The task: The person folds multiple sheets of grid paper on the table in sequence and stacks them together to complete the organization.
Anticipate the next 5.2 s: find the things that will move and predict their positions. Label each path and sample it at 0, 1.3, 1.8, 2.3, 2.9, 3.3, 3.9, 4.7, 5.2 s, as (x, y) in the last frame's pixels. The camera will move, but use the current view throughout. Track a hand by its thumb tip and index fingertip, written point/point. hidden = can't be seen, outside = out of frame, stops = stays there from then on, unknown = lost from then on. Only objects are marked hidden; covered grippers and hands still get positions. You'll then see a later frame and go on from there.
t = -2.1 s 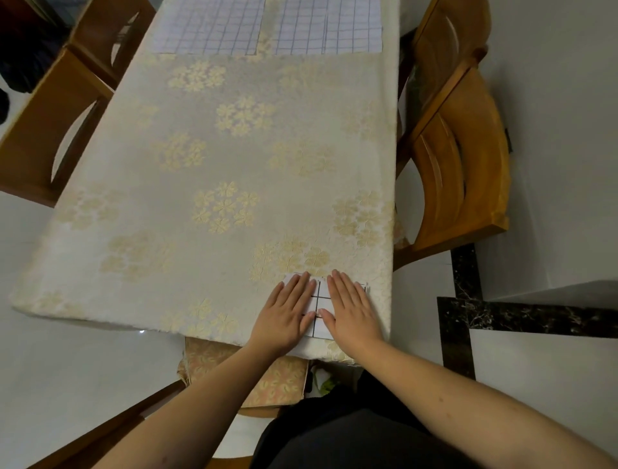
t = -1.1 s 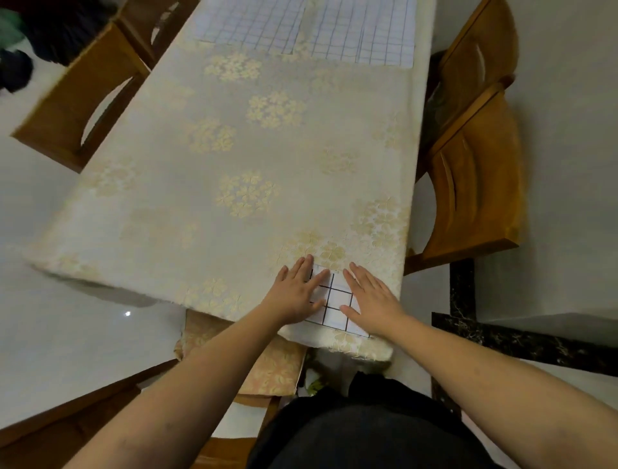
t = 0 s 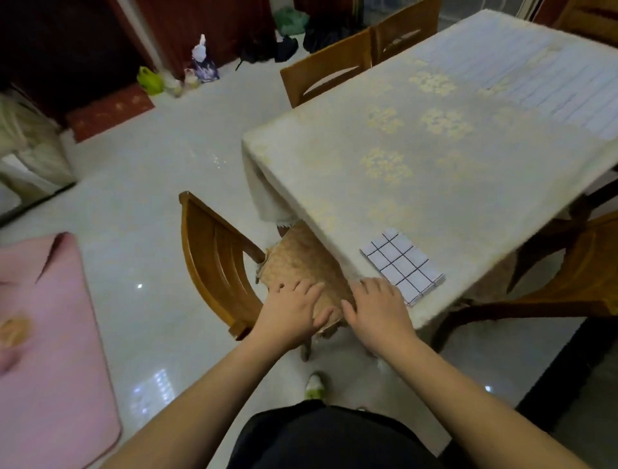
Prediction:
left hand: (332, 303)/(323, 278) (58, 319)/(66, 296) (82, 239)/(86, 226) (87, 188)/(95, 192) (134, 115)/(149, 122) (179, 81)/(190, 82) (216, 44)/(226, 42) (294, 14)/(303, 12) outside
right hand: (344, 298)/(351, 283) (88, 308)/(100, 283) (94, 236)/(105, 222) (105, 185)/(123, 189) (148, 116)/(168, 119) (193, 90)/(204, 85) (225, 48)/(238, 51) (297, 18)/(307, 25) outside/(348, 4)

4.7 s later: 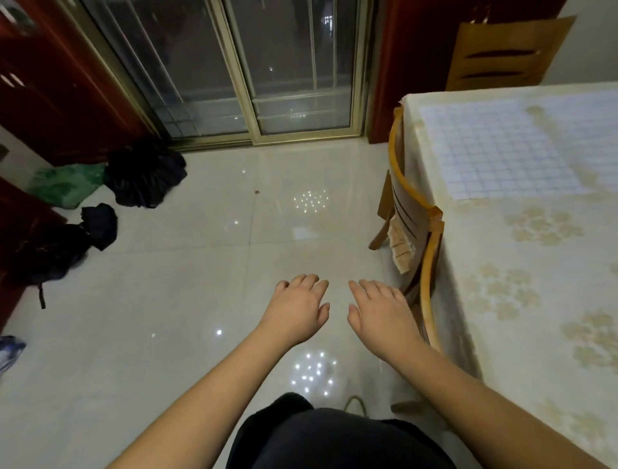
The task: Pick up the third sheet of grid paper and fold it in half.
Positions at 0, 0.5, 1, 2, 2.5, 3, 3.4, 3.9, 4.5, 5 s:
left hand: (327, 299)/(326, 275) (310, 208)/(315, 192) (339, 145)/(347, 134) (434, 101)/(445, 104) (436, 115)/(447, 122) (434, 135)/(455, 135) (435, 136)/(446, 142) (439, 117)/(448, 108) (448, 107)/(462, 103) (473, 89)/(491, 84)
right hand: (354, 307)/(357, 291) (337, 203)/(344, 196) (351, 144)/(363, 144) (434, 117)/(451, 120) (434, 124)/(452, 130) (425, 154)/(445, 155) (439, 146)/(455, 151) (427, 157)/(444, 164) (437, 149)/(457, 150) (442, 147)/(457, 148)

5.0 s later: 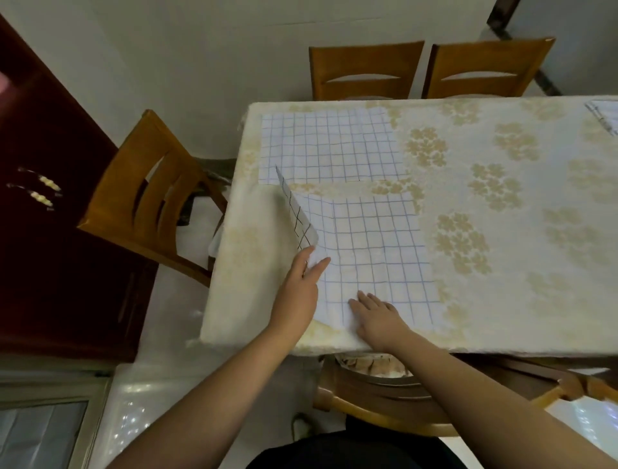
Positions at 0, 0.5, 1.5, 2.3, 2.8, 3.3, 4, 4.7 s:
white grid paper sheet: (355, 255) (355, 255) (382, 256) (385, 255) (387, 260) (385, 260) (388, 260) (382, 260)
left hand: (333, 274)/(330, 248) (384, 282)/(382, 257) (330, 267)/(329, 262) (341, 246)/(337, 250) (350, 263)/(340, 256) (344, 270)/(340, 271) (340, 260)/(338, 260) (346, 264)/(330, 248)
right hand: (357, 319)/(351, 296) (364, 223)/(361, 240) (422, 239)/(420, 239) (412, 249)/(414, 237) (376, 281)/(371, 262) (372, 294)/(366, 275) (359, 317)/(349, 293) (409, 269)/(408, 253)

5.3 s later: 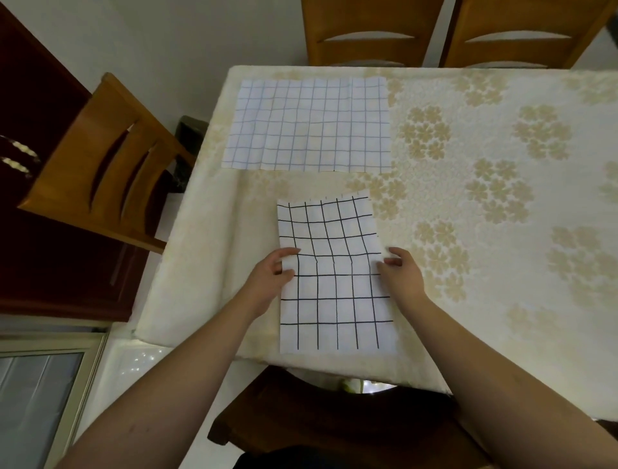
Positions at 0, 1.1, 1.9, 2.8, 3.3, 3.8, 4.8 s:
white grid paper sheet: (334, 271) (303, 285) (262, 303) (293, 302) (297, 297) (296, 296) (296, 263)
left hand: (293, 272)/(300, 252) (253, 259)/(255, 253) (205, 276)/(206, 274) (248, 255)/(251, 259) (258, 267)/(254, 247) (260, 256)/(262, 250) (243, 256)/(248, 257)
right hand: (377, 260)/(388, 247) (361, 263)/(363, 254) (330, 295)/(332, 298) (354, 273)/(351, 276) (335, 271)/(331, 264) (311, 254)/(310, 243) (313, 230)/(317, 230)

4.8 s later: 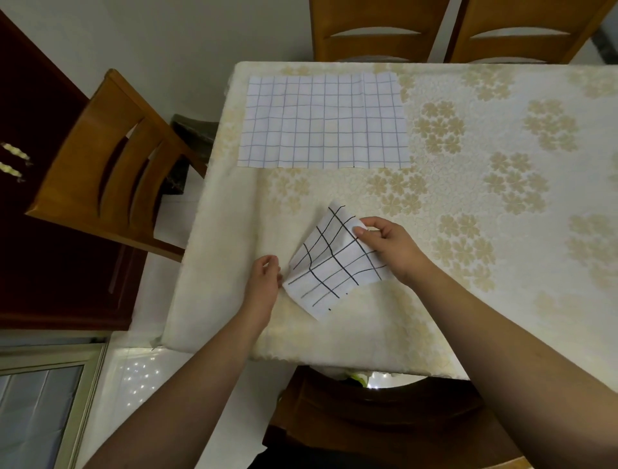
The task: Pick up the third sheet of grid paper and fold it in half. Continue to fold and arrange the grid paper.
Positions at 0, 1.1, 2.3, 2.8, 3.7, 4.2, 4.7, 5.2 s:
white grid paper sheet: (335, 261) (340, 242) (341, 300) (342, 308) (340, 314) (355, 275) (348, 279) (351, 284)
left hand: (273, 256)/(277, 257) (291, 241)/(298, 231) (304, 289)/(305, 277) (309, 305)/(313, 291) (322, 291)/(323, 278) (313, 269)/(324, 259) (319, 263)/(318, 256) (317, 281)/(317, 274)
right hand: (354, 227)/(353, 226) (395, 258)/(393, 252) (374, 293)/(381, 293) (377, 322)/(375, 314) (367, 301)/(374, 294) (381, 287)/(387, 286) (379, 278)/(376, 278) (389, 275)/(381, 283)

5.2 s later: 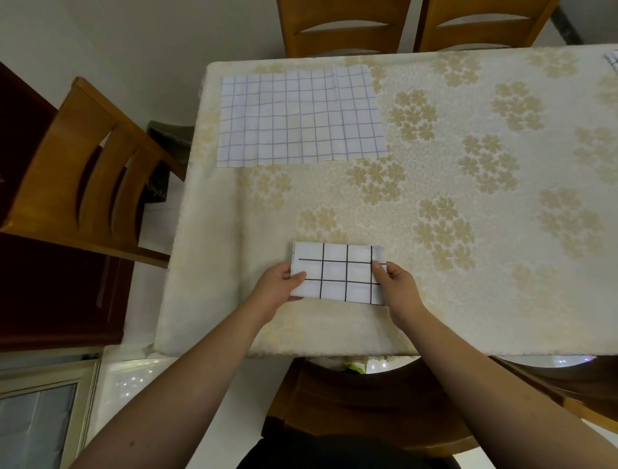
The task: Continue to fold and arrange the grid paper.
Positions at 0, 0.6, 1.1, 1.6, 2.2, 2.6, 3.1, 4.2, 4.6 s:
white grid paper sheet: (338, 274) (342, 285) (342, 299) (344, 317) (464, 415) outside outside outside outside
left hand: (304, 274)/(304, 267) (312, 282)/(312, 275) (301, 279)/(308, 286) (303, 312)/(304, 298) (413, 379)/(419, 362) outside outside outside outside
right hand: (374, 262)/(366, 270) (382, 272)/(385, 292) (383, 290)/(375, 295) (394, 315)/(386, 330) (536, 455)/(509, 441) outside outside outside outside

